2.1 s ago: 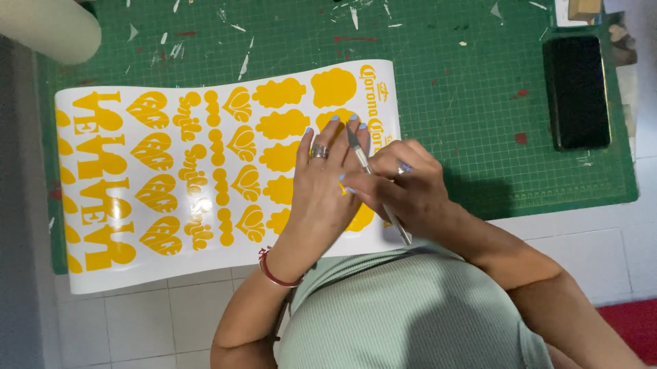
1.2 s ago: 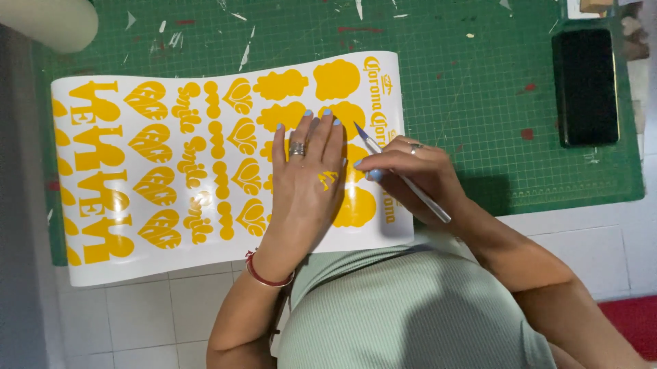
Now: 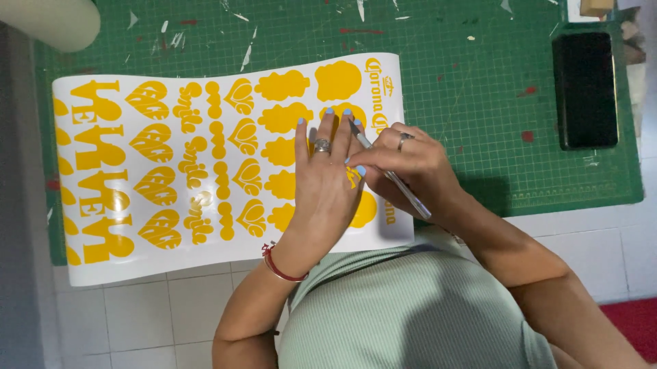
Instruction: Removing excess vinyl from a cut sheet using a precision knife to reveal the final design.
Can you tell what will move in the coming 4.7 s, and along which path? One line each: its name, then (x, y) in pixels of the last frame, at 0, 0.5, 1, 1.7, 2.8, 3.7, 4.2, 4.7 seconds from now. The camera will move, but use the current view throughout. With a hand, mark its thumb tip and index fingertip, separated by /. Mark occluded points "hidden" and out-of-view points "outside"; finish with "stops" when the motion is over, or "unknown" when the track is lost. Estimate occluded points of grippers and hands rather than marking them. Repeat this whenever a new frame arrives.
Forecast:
silver precision knife: (390, 172) (380, 186) (410, 169) (431, 200) (437, 208) (430, 234) (429, 226) (422, 222)
left hand: (354, 162)/(359, 133) (349, 158)/(356, 125) (349, 164)/(346, 132) (345, 186)/(336, 150) (351, 235)/(336, 178) (338, 255)/(341, 187) (335, 245)/(339, 185) (335, 246)/(339, 187)
right hand: (367, 162)/(351, 163) (366, 177)/(352, 173) (399, 160)/(370, 146) (427, 192)/(396, 173) (430, 202)/(423, 194) (407, 228)/(401, 233) (404, 227)/(402, 228) (397, 222)/(398, 221)

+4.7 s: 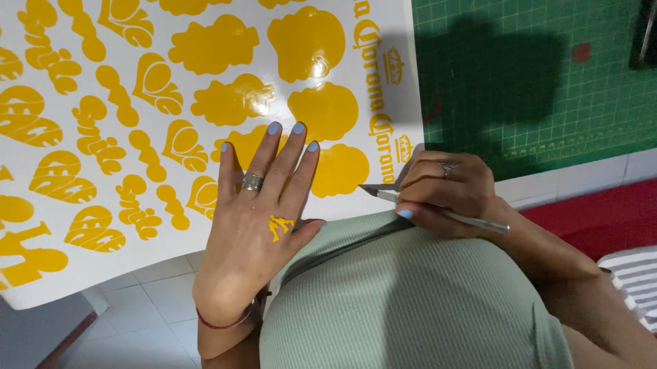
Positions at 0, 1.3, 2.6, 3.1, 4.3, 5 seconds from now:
silver precision knife: (434, 207) (423, 235) (473, 213) (456, 216) (424, 227) (425, 224)
left hand: (319, 222)/(314, 151) (361, 235)/(345, 149) (357, 227)/(339, 148) (358, 232)/(345, 154) (347, 227)/(342, 156) (355, 199)/(350, 180)
right hand: (398, 210)/(400, 202) (399, 240)/(404, 223) (472, 238)/(462, 198) (451, 232)/(427, 190) (398, 220)/(392, 213) (398, 215)/(389, 209)

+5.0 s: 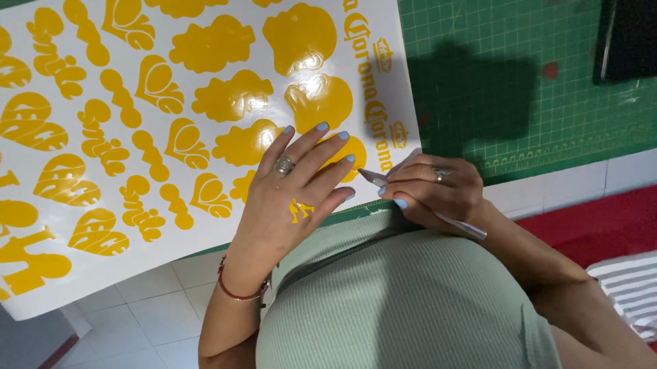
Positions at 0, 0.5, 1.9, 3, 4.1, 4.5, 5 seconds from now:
thin strip of excess yellow vinyl: (356, 170) (358, 169) (346, 162) stops
left hand: (353, 186)/(347, 166) (350, 162)/(347, 167) (333, 162)/(334, 165) stops

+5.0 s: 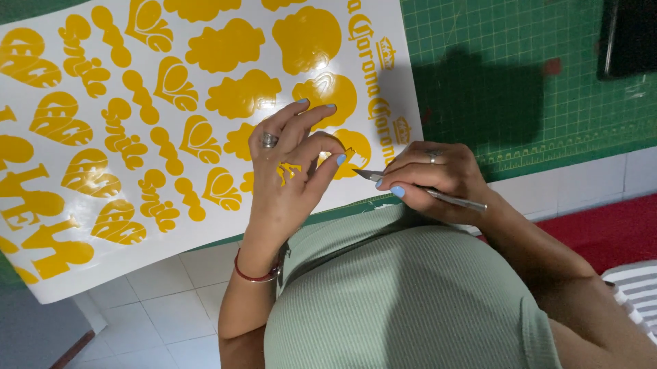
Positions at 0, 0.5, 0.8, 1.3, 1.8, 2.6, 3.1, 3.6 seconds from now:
silver precision knife: (420, 189) (438, 189) (428, 184) (418, 190) (413, 196) (416, 196) (412, 198) (416, 207)
white sheet with yellow vinyl designs: (172, 118) (172, 118) (172, 118) (172, 118) (172, 118) (172, 118) (166, 112) (159, 106)
left hand: (338, 151)/(337, 159) (336, 152)/(337, 160) (335, 157)/(338, 164) (339, 160)/(344, 165) (353, 180)/(336, 126) (355, 201)/(326, 117) unknown
right hand: (398, 186)/(382, 185) (404, 186)/(395, 183) (391, 167)/(386, 177) (384, 176)/(381, 174) (385, 185)/(378, 183) (387, 196)/(380, 183) (385, 189)/(375, 185) (389, 202)/(377, 193)

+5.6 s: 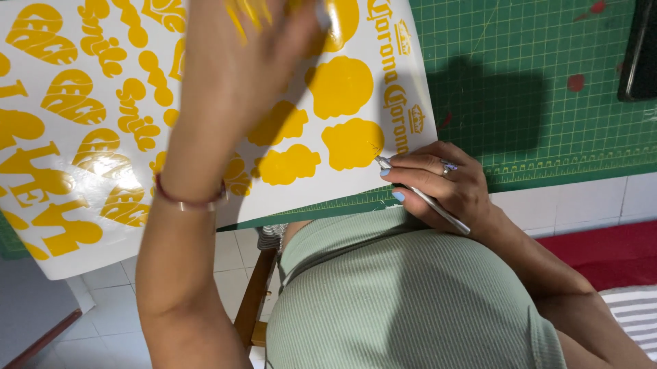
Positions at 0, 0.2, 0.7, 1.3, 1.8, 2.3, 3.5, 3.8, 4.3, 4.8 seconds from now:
silver precision knife: (422, 194) (422, 194) (424, 193) (423, 188) (428, 188) (426, 192) (430, 183) stops
thin strip of excess yellow vinyl: (373, 150) (373, 150) (372, 149) (372, 149) (369, 146) (366, 142) (361, 156) stops
right hand: (400, 188)/(390, 173) (400, 187)/(389, 173) (399, 185)/(389, 170) (404, 183)/(393, 169) (415, 182)/(398, 175) (412, 183)/(394, 179) (409, 172)/(391, 172) (417, 172)/(399, 170) stops

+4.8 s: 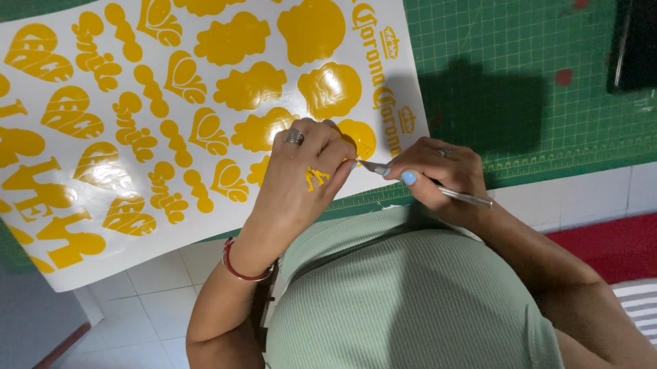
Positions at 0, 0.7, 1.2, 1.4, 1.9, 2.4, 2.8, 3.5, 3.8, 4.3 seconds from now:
silver precision knife: (424, 182) (425, 184) (425, 184) (423, 185) (401, 185) (399, 187) (398, 180) (400, 180) (404, 183) (399, 180)
thin strip of excess yellow vinyl: (356, 160) (349, 144) (347, 134) (347, 132) (346, 134) (348, 137) (341, 148) stops
left hand: (350, 157)/(345, 156) (335, 145)/(331, 147) (333, 133)/(329, 140) (334, 130)/(331, 138) (332, 132)/(335, 138) (339, 135)/(332, 144) (344, 134)/(324, 146) (321, 146)/(323, 147) (322, 144)/(319, 149) (321, 139)/(316, 148)
right hand: (406, 172)/(388, 173) (408, 168)/(389, 176) (408, 169)/(388, 176) (402, 173)/(385, 177) (388, 185)/(367, 176) (381, 184)/(369, 180) (369, 177)/(368, 179) (374, 174)/(372, 177) (378, 177)/(377, 185) (371, 173)/(374, 180)

